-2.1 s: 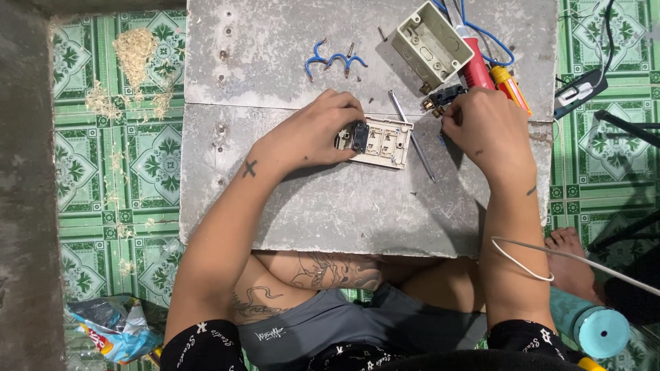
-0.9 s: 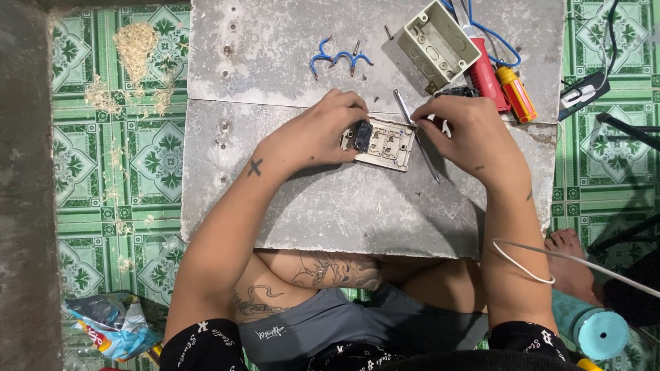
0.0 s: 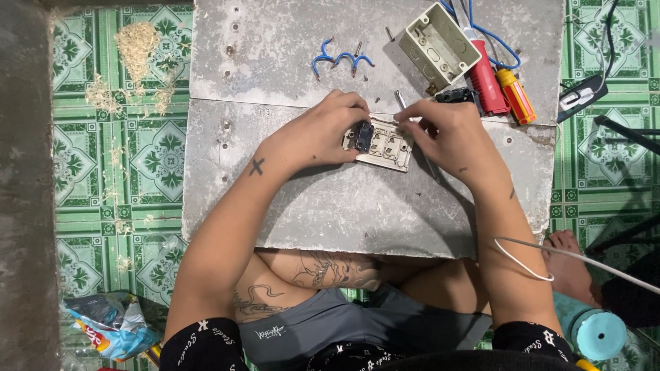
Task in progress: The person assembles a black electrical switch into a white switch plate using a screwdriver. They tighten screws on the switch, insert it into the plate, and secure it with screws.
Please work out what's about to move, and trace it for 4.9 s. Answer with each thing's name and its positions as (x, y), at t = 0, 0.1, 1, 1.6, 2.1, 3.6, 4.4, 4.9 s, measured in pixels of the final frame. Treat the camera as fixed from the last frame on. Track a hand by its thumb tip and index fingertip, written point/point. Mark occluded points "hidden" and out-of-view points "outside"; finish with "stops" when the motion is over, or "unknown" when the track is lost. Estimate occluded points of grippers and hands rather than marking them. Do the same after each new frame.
white switch plate with black switch: (376, 142) (376, 142) (378, 124) stops
left hand: (350, 155)/(362, 121) (351, 154)/(361, 122) (355, 142)/(358, 108) (353, 143)/(356, 113) stops
right hand: (410, 125)/(403, 123) (398, 132)/(391, 136) (383, 139)/(381, 140) (381, 140)/(379, 140) stops

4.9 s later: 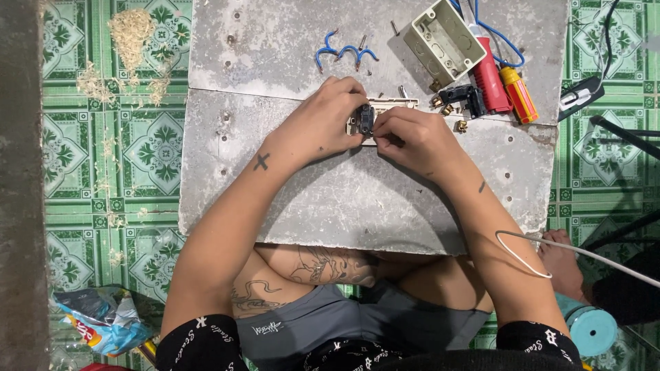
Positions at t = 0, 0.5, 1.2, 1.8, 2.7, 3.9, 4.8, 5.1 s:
metal screwdriver shaft: (402, 92) (402, 92) (402, 92) (402, 92) (422, 134) (434, 98) (444, 101) (414, 110)
right hand: (378, 137)/(380, 137) (371, 139)/(382, 138) (379, 140)/(378, 137) (384, 137)/(377, 135) (428, 123)/(427, 119) (438, 108)/(439, 80) (426, 104)/(410, 112) (399, 117)/(393, 115)

